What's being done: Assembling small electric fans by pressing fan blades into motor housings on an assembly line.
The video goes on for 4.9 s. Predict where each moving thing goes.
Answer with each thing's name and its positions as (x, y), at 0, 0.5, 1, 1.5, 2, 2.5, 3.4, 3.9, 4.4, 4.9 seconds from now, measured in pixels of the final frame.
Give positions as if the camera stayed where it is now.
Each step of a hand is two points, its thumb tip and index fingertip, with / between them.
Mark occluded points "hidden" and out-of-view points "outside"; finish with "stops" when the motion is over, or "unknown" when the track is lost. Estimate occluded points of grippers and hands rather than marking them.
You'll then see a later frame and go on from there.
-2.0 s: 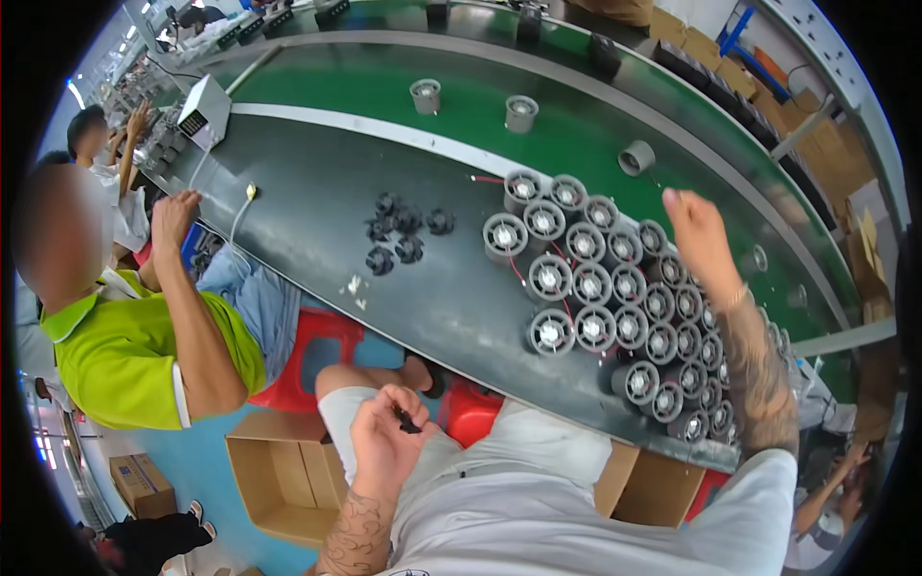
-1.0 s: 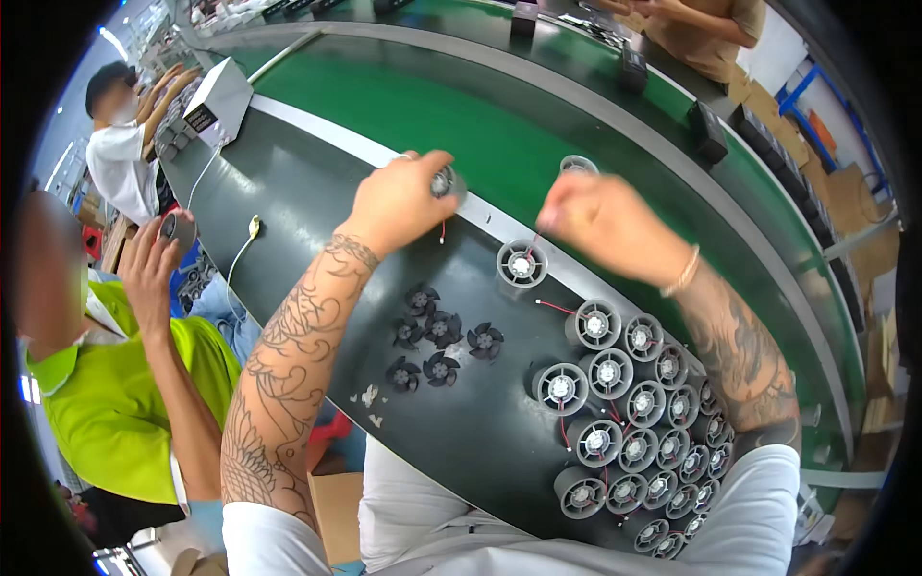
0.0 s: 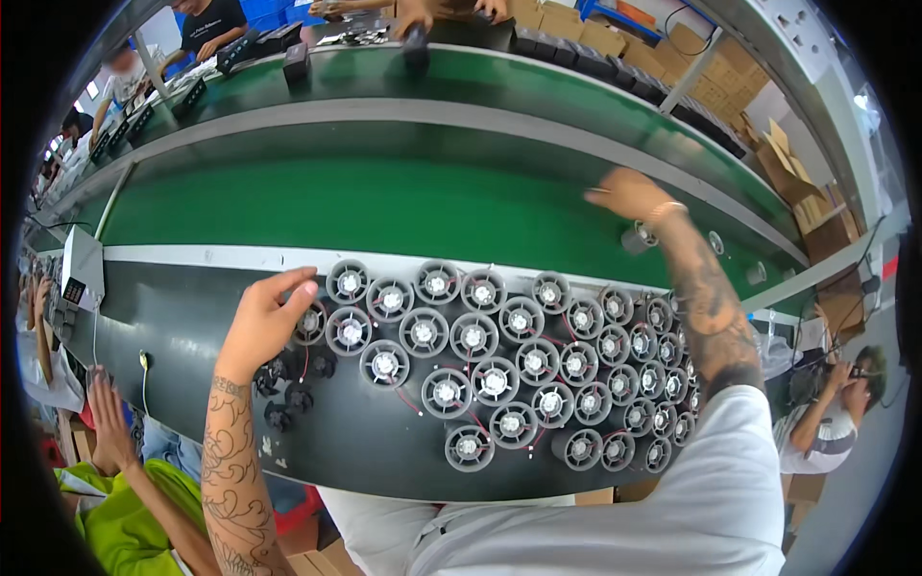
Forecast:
grey fan motor housing: (638, 239) (552, 320) (388, 447) (398, 415) stops
grey fan motor housing: (715, 243) (715, 243) (715, 243) (659, 220) (318, 409) (354, 401) stops
grey fan motor housing: (468, 448) (468, 448) (468, 448) (468, 448) (468, 448) (468, 448) (468, 448) (460, 467) (464, 542) (480, 569)
black fan blade: hidden (329, 488) hidden hidden hidden (330, 479) (398, 494) (373, 525) (431, 572) outside
small yellow-handled trimming knife: (595, 190) (456, 421) (618, 187) (610, 252) (585, 367) (525, 525) (482, 464) (467, 465) (481, 494) (499, 531)
left hand: (313, 290)/(312, 276) (364, 477)/(325, 438) (387, 450)/(343, 420) (401, 440)/(374, 417) (361, 442)/(297, 410) (299, 461)/(308, 430) (403, 506)/(390, 489) (379, 536)/(368, 516) outside/(439, 566) outside
right hand: (588, 195)/(608, 193) (465, 427)/(460, 416) (611, 195)/(617, 196) (660, 206)/(660, 216) (337, 428)/(355, 399) (518, 553)/(525, 541) (482, 475)/(484, 440) (487, 478)/(460, 441) (491, 547)/(451, 510) (503, 558)/(458, 534)

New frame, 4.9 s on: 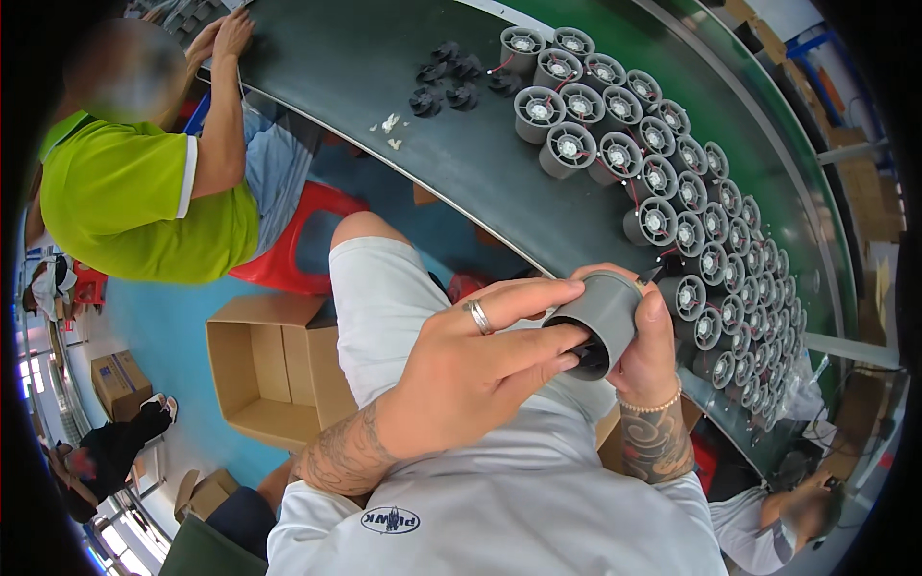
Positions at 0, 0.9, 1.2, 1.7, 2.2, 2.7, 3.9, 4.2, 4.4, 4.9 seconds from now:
grey fan motor housing: (596, 324) (618, 351) (627, 353) (643, 238) (630, 262) (598, 311) (694, 84) (600, 20) outside outside
grey fan motor housing: hidden hidden hidden hidden hidden hidden hidden (801, 211) (796, 207) (785, 198)
black fan blade: (583, 350) (592, 369) (613, 372) (643, 247) (630, 263) (598, 314) hidden hidden hidden hidden
black fan blade: (425, 101) (425, 101) (425, 101) (425, 101) (425, 101) (425, 101) (430, 110) (423, 122) (390, 132) (489, 130)
small yellow-handled trimming knife: (651, 274) (667, 317) (669, 310) hidden hidden hidden hidden hidden hidden hidden
left hand: (558, 360)/(574, 334) (586, 375)/(560, 357) (600, 372)/(591, 337) (634, 257)/(619, 186) (627, 318)/(610, 241) (594, 341)/(611, 308) (440, 121)/(423, 87) (436, 123)/(424, 100) (403, 127)/(395, 113) (492, 142)/(487, 120)
right hand: (658, 295)/(571, 286) (640, 338)/(597, 312) (649, 323)/(610, 330) (649, 172)/(612, 220) (654, 204)/(613, 251) (638, 254)/(573, 262) (686, 72)/(706, 79) outside (651, 16)/(659, 15) (773, 214)/(782, 199)

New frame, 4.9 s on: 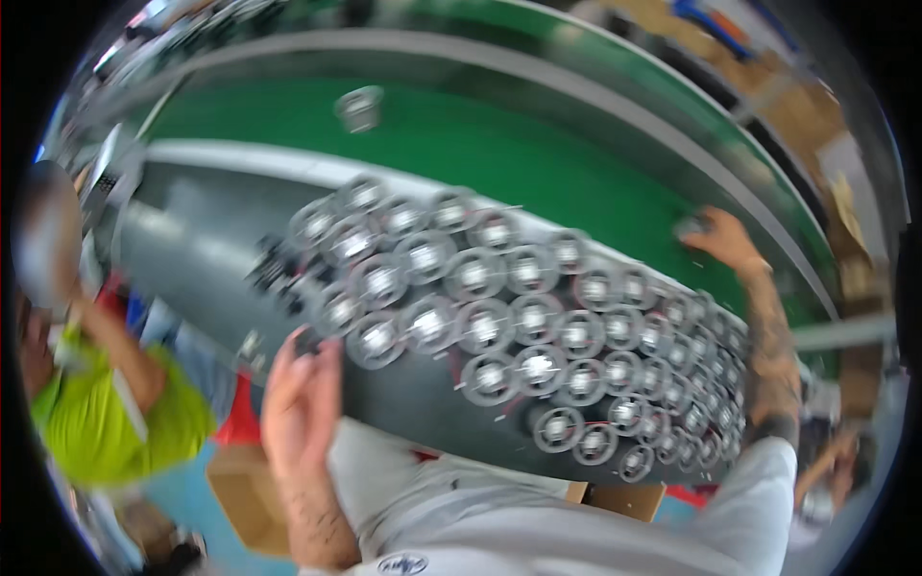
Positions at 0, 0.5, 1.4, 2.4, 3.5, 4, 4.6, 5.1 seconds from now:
grey fan motor housing: (694, 230) (584, 466) (459, 425) stops
black fan blade: (308, 343) (379, 428) (366, 534) (347, 528) (371, 543) (372, 536) (358, 521) (376, 519)
small yellow-handled trimming knife: hidden hidden (416, 519) (396, 534) (417, 543) (413, 540) (418, 527) (432, 518)
left hand: (306, 366)/(307, 328) (387, 448)/(379, 383) (340, 507)/(364, 500) (372, 555)/(357, 520) (404, 558)/(375, 551) (404, 551)/(375, 542) (393, 533)/(345, 490) (373, 522)/(389, 488)
right hand: (690, 242)/(700, 214) (622, 457)/(623, 388) (393, 534)/(380, 497) (392, 541)/(388, 508) (410, 550)/(412, 541) (410, 544)/(412, 538) (393, 536)/(388, 508) (397, 509)/(385, 506)

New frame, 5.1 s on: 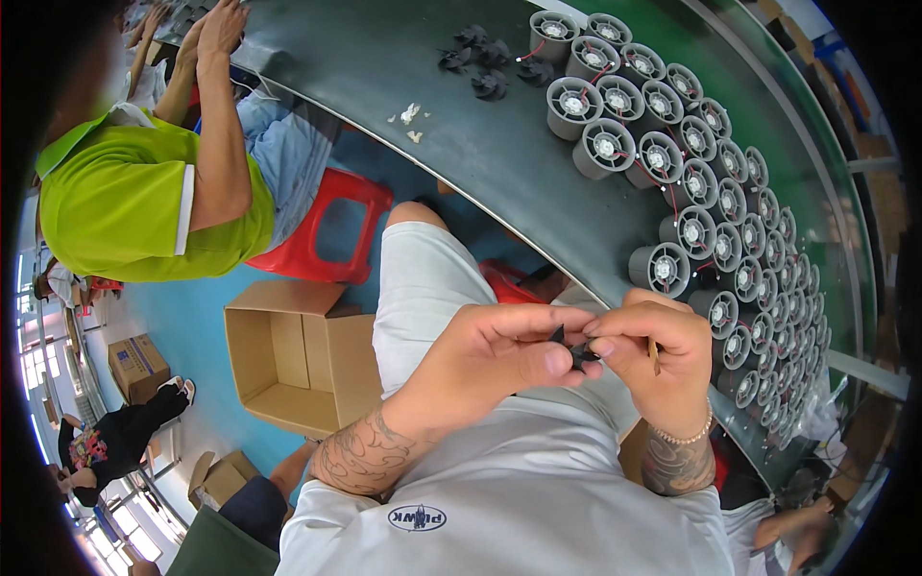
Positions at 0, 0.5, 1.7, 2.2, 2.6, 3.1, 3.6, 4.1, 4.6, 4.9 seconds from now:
black fan blade: (575, 350) (576, 338) (573, 349) (574, 356) (576, 366) (581, 381) (585, 390) (585, 369) (588, 367) (608, 399)
small yellow-handled trimming knife: (653, 354) (608, 365) (596, 385) (598, 391) (600, 396) (608, 409) (613, 418) (681, 354) (643, 377) hidden
left hand: (564, 355)/(587, 315) (568, 380)/(561, 339) (574, 392)/(555, 367) (576, 394)/(549, 378) (576, 400)/(551, 389) (582, 410)/(561, 406) (590, 420)/(564, 423) (579, 409)/(583, 351) (551, 330)/(596, 342) (563, 360)/(610, 386)
right hand: (594, 344)/(590, 333) (612, 356)/(609, 360) (599, 374)/(612, 385) unknown

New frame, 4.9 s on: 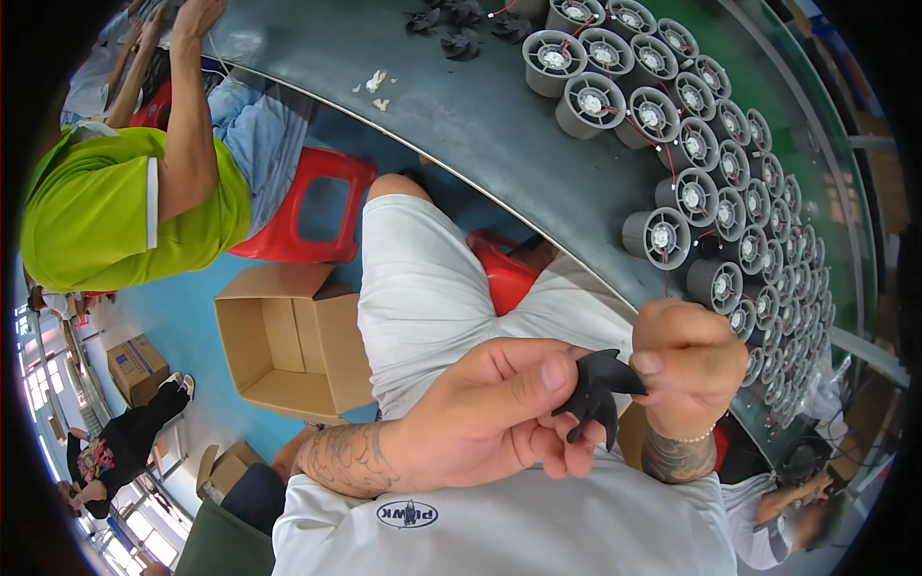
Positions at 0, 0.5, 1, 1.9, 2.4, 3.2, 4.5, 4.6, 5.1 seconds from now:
grey fan motor housing: hidden hidden hidden (796, 97) (737, 47) (607, 174) stops
black fan blade: (599, 390) (604, 386) (598, 397) (499, 300) (456, 241) (544, 242) (554, 357) (554, 355) (558, 347)
small yellow-handled trimming knife: hidden hidden hidden (805, 110) (770, 59) (704, 275) (592, 382) stops
left hand: (544, 348)/(603, 373) (558, 342)/(594, 384) (566, 378)/(590, 401) (471, 287)/(496, 298) (432, 231)/(452, 247) (543, 262)/(535, 212) (565, 403)/(571, 354) (563, 404)/(567, 354) (567, 391)/(565, 345)
right hand: (606, 393)/(624, 359) (614, 402)/(636, 371) (641, 388)/(654, 364) (792, 116)/(806, 108) (749, 70)/(751, 55) (648, 275)/(648, 212) (598, 388)/(579, 368) (596, 386)/(578, 368) (597, 379)/(582, 364)

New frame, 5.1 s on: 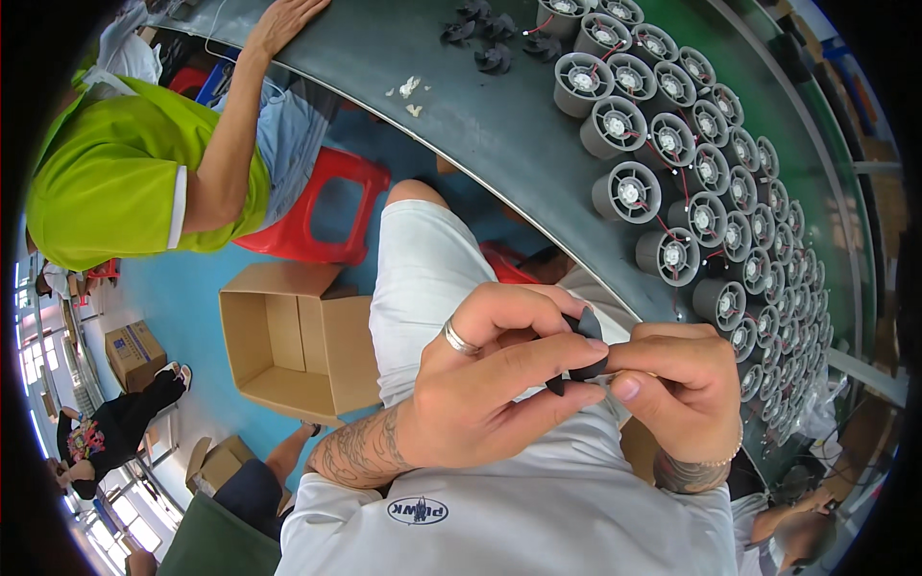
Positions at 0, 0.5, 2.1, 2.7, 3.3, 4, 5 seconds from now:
black fan blade: (581, 350) (573, 336) (566, 369) (550, 347) (565, 357) (570, 355) (577, 404)
small yellow-handled trimming knife: (608, 379) (607, 373) (597, 404) (675, 348) (636, 360) (662, 340) (609, 388)
left hand: (586, 392)/(589, 348) (595, 389)/(586, 345) (586, 408)/(567, 386) (565, 396)/(563, 338) (554, 372)/(576, 327) (538, 343)/(562, 329) (550, 381)/(587, 383)
right hand: (615, 381)/(602, 367) (618, 374)/(605, 362) (607, 401)/(600, 393) (668, 355)/(642, 345) (601, 359)/(606, 343) (637, 343)/(626, 307) (621, 404)/(607, 359)

